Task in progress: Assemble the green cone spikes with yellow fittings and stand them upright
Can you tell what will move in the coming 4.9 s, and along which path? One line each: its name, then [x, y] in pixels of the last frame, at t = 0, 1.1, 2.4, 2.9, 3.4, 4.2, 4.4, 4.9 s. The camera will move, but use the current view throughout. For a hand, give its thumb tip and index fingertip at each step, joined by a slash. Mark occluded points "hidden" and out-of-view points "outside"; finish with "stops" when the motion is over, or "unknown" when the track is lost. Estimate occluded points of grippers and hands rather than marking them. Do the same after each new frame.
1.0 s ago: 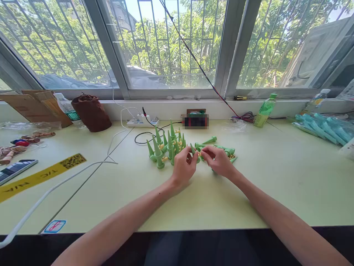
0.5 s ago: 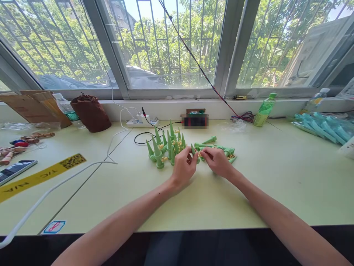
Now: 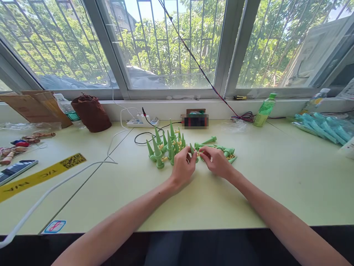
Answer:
right hand: [200, 155]/[199, 155] [202, 152]/[203, 159] [200, 152]/[200, 155] [201, 153]/[202, 157] [201, 153]/[202, 157] [200, 151]/[205, 159] [200, 153]/[202, 158] [200, 153]/[207, 160]

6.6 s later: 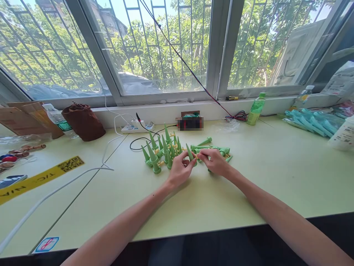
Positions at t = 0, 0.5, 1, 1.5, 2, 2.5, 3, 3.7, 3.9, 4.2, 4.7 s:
left hand: [199, 159]/[196, 158] [198, 160]/[196, 160] [195, 158]/[199, 157] [194, 159]/[199, 155] [196, 159]/[198, 154] [196, 157]/[197, 154] [193, 158]/[190, 163] [193, 160]/[195, 156] [194, 165]/[196, 169] [194, 167]/[196, 168] [195, 167]/[197, 166]
right hand: [198, 154]/[205, 162] [199, 154]/[207, 161] [199, 153]/[203, 161] [198, 153]/[201, 160] [198, 153]/[205, 160] [199, 149]/[203, 160] [201, 147]/[205, 158] [203, 147]/[205, 155] [202, 151]/[204, 153] [199, 157]/[198, 153] [200, 159]/[198, 156]

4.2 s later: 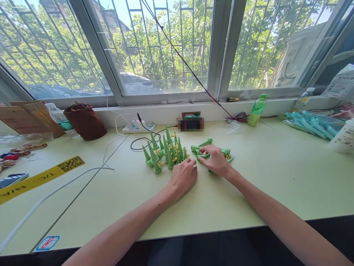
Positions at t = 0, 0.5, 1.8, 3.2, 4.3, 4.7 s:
left hand: [194, 168]/[196, 168] [195, 167]/[197, 166] [198, 169]/[198, 164] [200, 162]/[198, 159] [203, 164]/[201, 161] [203, 164]/[201, 161]
right hand: [199, 157]/[199, 154] [200, 160]/[198, 156] [205, 149]/[203, 150] [213, 148]/[208, 145] [207, 154]/[208, 155] [207, 156]/[205, 155]

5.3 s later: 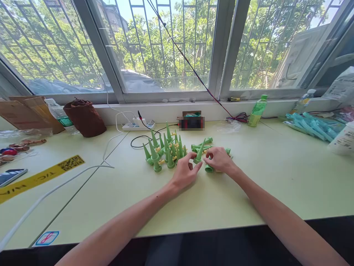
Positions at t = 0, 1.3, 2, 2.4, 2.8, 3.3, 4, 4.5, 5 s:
small yellow fitting: hidden [204, 156] [203, 147] [201, 149] [200, 149] [200, 150] [200, 151] stops
right hand: [205, 158]/[207, 161] [202, 156]/[204, 159] [204, 145]/[206, 148] [202, 147]/[205, 151] [201, 148]/[205, 152] [201, 149]/[205, 152] [201, 150]/[204, 152] stops

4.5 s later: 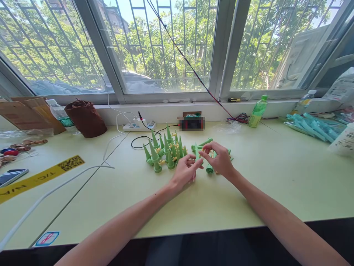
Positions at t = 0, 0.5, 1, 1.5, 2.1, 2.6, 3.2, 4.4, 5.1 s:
left hand: [204, 159]/[199, 161] [203, 160]/[196, 161] [202, 161]/[194, 161] [202, 160]/[194, 160] [201, 159]/[194, 159] [196, 156]/[194, 159] [198, 158]/[193, 158] [200, 162]/[198, 158] [200, 160]/[195, 160]
right hand: [201, 151]/[204, 151] [199, 152]/[205, 152] [198, 154]/[205, 156] [198, 154]/[205, 158] [201, 153]/[203, 158] [201, 152]/[203, 157] [201, 151]/[206, 158] [202, 151]/[206, 163] [199, 153]/[206, 162]

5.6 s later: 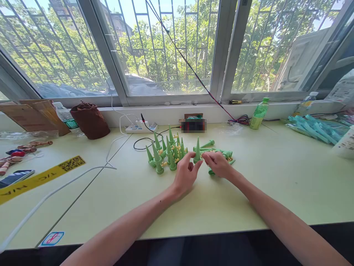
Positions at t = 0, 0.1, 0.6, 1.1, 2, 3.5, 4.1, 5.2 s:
left hand: [202, 162]/[198, 160] [202, 162]/[197, 160] [201, 160]/[195, 159] [202, 161]/[197, 159] [201, 161]/[197, 159] [202, 162]/[197, 160] [201, 159]/[196, 159] [198, 156]/[195, 157]
right hand: [203, 154]/[211, 164] [203, 154]/[212, 163] [202, 153]/[204, 159] [203, 153]/[209, 163] [203, 153]/[206, 162] [203, 153]/[208, 163] [202, 155]/[202, 158] [201, 158]/[199, 155]

